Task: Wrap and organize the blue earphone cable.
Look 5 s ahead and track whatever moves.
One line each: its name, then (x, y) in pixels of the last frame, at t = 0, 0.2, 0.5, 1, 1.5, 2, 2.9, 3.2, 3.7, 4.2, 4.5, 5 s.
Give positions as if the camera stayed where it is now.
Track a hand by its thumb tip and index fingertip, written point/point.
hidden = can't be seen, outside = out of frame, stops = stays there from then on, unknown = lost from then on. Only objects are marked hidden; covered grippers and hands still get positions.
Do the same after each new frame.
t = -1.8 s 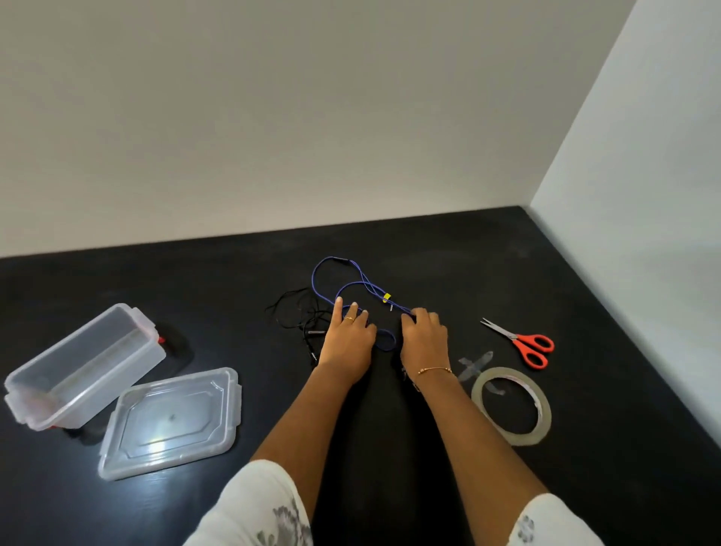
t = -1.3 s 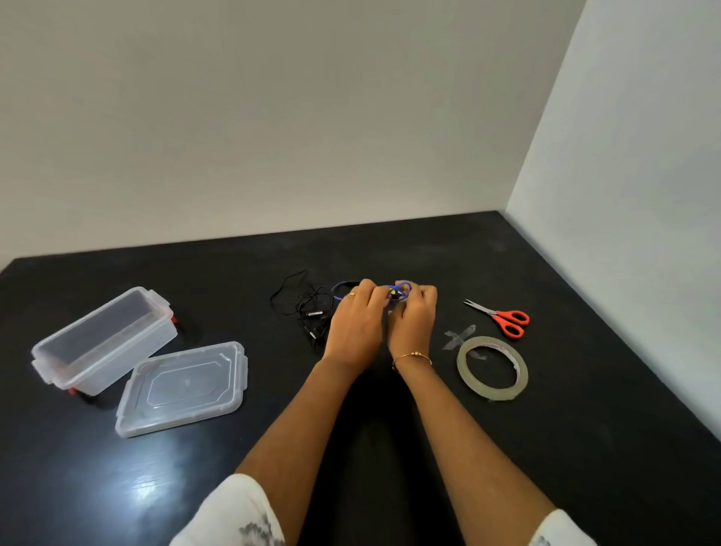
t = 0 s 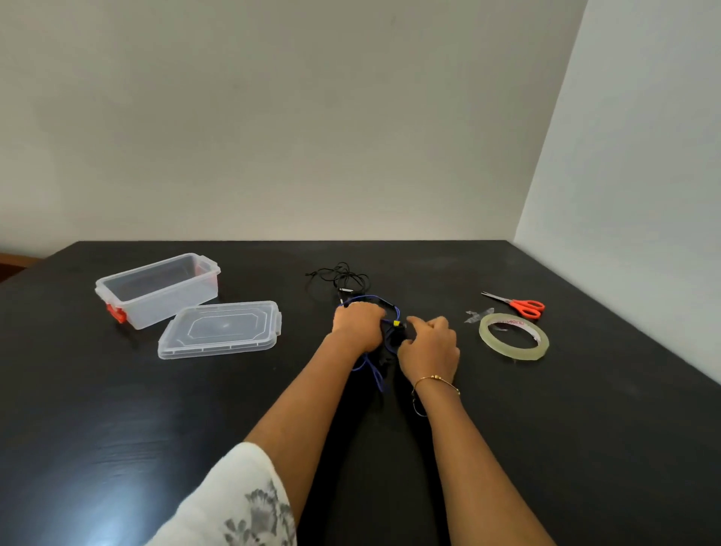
blue earphone cable: (386, 332) (388, 330) (386, 332) (369, 301) (335, 281) (339, 279) (327, 307) (336, 303) (351, 304) (333, 292) (337, 290) (350, 301)
left hand: (371, 323)/(380, 314) (377, 332)/(388, 303) (376, 326)/(382, 310) (349, 223)/(360, 216) (223, 247)/(225, 237) (309, 277)/(282, 252) (303, 272)/(317, 270) (289, 269)/(300, 271) (233, 270)/(248, 266) (274, 265)/(289, 264) (272, 278)/(287, 275) (340, 287)/(334, 274)
right hand: (413, 336)/(413, 314) (410, 336)/(401, 319) (411, 341)/(398, 325) (347, 289)/(353, 276) (365, 285)/(366, 295) (357, 286)/(353, 274) (328, 307)/(324, 303) (348, 294)/(341, 281) (436, 317)/(422, 304) (322, 300)/(317, 297) (355, 291)/(353, 285) (360, 293)/(369, 281)

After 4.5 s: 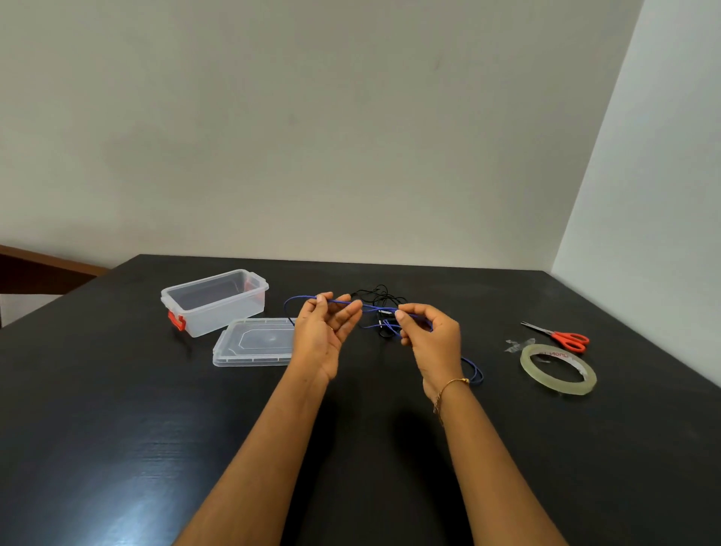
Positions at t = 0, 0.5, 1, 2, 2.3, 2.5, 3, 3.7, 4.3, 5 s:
blue earphone cable: (381, 311) (393, 322) (397, 314) (398, 326) (398, 328) (395, 331) (385, 326) (377, 328) (383, 360) (373, 360)
left hand: (321, 295)/(336, 293) (386, 307)/(379, 295) (383, 311)/(390, 315) (380, 343)/(394, 329) (369, 327)/(388, 325) (392, 328)/(400, 332) (381, 314)/(395, 335) (359, 304)/(359, 312) (372, 339)/(388, 307) (363, 373)/(353, 367)
right hand: (399, 312)/(397, 306) (405, 314)/(414, 303) (403, 311)/(406, 307) (428, 303)/(432, 299) (422, 305)/(431, 295) (414, 305)/(421, 302) (413, 325)/(395, 315) (433, 306)/(427, 312) (381, 333)/(377, 327) (389, 335)/(382, 352)

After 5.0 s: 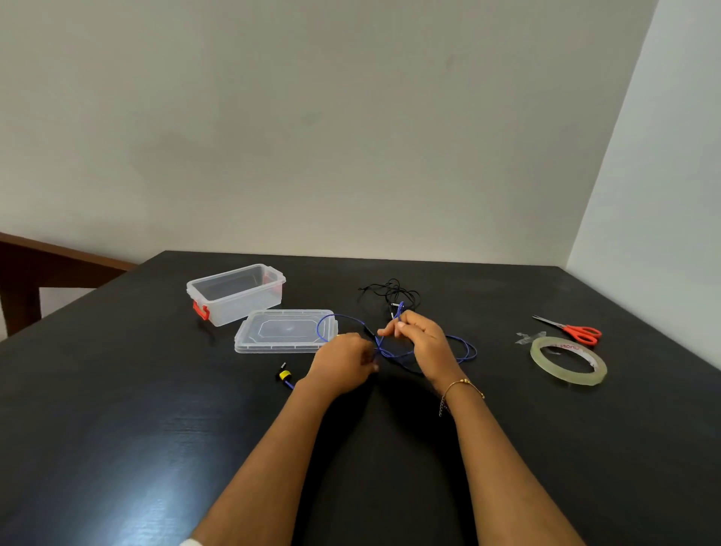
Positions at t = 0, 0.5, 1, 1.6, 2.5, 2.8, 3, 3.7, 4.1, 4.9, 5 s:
blue earphone cable: (385, 349) (375, 348) (365, 353) (388, 353) (399, 332) (402, 334) (399, 332) (419, 329) (411, 322) (397, 322) (397, 317)
left hand: (376, 361)/(367, 356) (283, 349)/(285, 352) (258, 357)/(259, 348) (380, 344)/(390, 321) (391, 317)/(399, 308) (407, 317)/(405, 322) (386, 319)/(390, 316) (416, 327)/(397, 338) (393, 304)/(382, 323) (394, 305)/(396, 323) (393, 303)/(396, 321)
right hand: (401, 324)/(394, 340) (415, 346)/(406, 351) (428, 340)/(409, 331) (407, 336)/(388, 320) (404, 328)/(403, 326) (401, 330)/(403, 328) (409, 328)/(408, 317) (455, 309)/(448, 306) (482, 319)/(470, 312) (386, 340)/(386, 334) (393, 328)/(388, 325)

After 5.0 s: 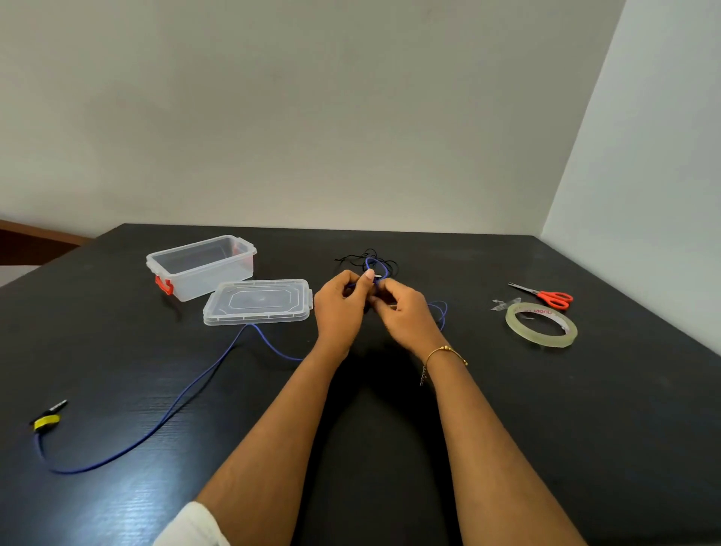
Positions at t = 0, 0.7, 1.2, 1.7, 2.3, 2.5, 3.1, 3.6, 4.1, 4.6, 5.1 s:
blue earphone cable: (373, 286) (380, 310) (384, 309) (367, 285) (335, 337) (323, 331) (318, 329) (311, 328) (351, 331) (351, 320) (351, 287)
left hand: (369, 272)/(372, 290) (358, 309)/(349, 290) (375, 285)/(382, 282) (332, 269)/(326, 279) (410, 285)/(409, 276) (400, 284)/(395, 288) (385, 315)/(376, 313) (375, 305)/(379, 306) (368, 336)/(338, 327) (340, 320)/(343, 323) (313, 279)/(318, 279)
right hand: (370, 297)/(364, 294) (429, 273)/(414, 262) (397, 296)/(389, 280) (467, 271)/(456, 278) (408, 282)/(408, 292) (413, 283)/(416, 292) (479, 323)/(491, 309) (379, 328)/(360, 296) (439, 318)/(442, 321) (361, 322)/(356, 320) (456, 312)/(447, 305)

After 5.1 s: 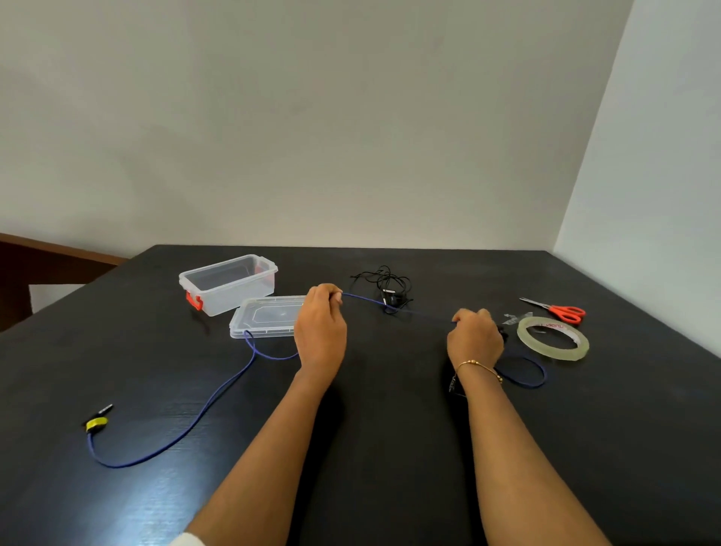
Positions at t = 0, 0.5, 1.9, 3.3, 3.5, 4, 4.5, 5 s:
blue earphone cable: (366, 302) (382, 304) (402, 282) (411, 326) (437, 322) (435, 326) (449, 327) (454, 325)
left hand: (331, 294)/(335, 294) (383, 296)/(374, 278) (382, 293)/(367, 312) (379, 283)/(385, 273) (353, 267)/(361, 258) (356, 284)/(368, 265) (369, 308)/(390, 313) (383, 294)/(400, 307)
right hand: (468, 325)/(458, 318) (399, 296)/(389, 289) (403, 319)/(396, 278) (408, 289)/(412, 307) (375, 307)/(380, 316) (366, 313)/(367, 319) (379, 295)/(374, 294) (395, 285)/(390, 280)

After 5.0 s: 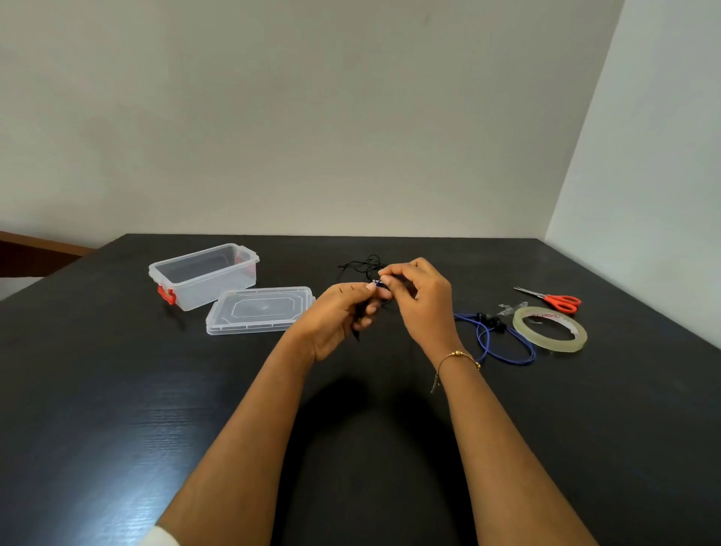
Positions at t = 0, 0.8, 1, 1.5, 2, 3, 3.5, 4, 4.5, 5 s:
blue earphone cable: (451, 319) (414, 312) (407, 308) (402, 314) (400, 308) (380, 308) (380, 293) (380, 288) (347, 293) (357, 283)
left hand: (374, 285)/(392, 300) (375, 288)/(388, 302) (367, 271)/(380, 278) (334, 259)/(341, 248) (366, 296)/(385, 305) (333, 256)/(348, 248) (364, 287)/(375, 305) (360, 266)/(357, 286) (281, 245)/(297, 238) (343, 273)/(352, 285)
right hand: (386, 275)/(381, 270) (386, 282)/(376, 275) (388, 279)/(377, 274) (349, 319)/(348, 327) (383, 283)/(374, 285) (350, 313)/(350, 311) (384, 285)/(381, 287) (389, 282)/(387, 288) (379, 320)/(373, 317) (379, 282)/(361, 274)

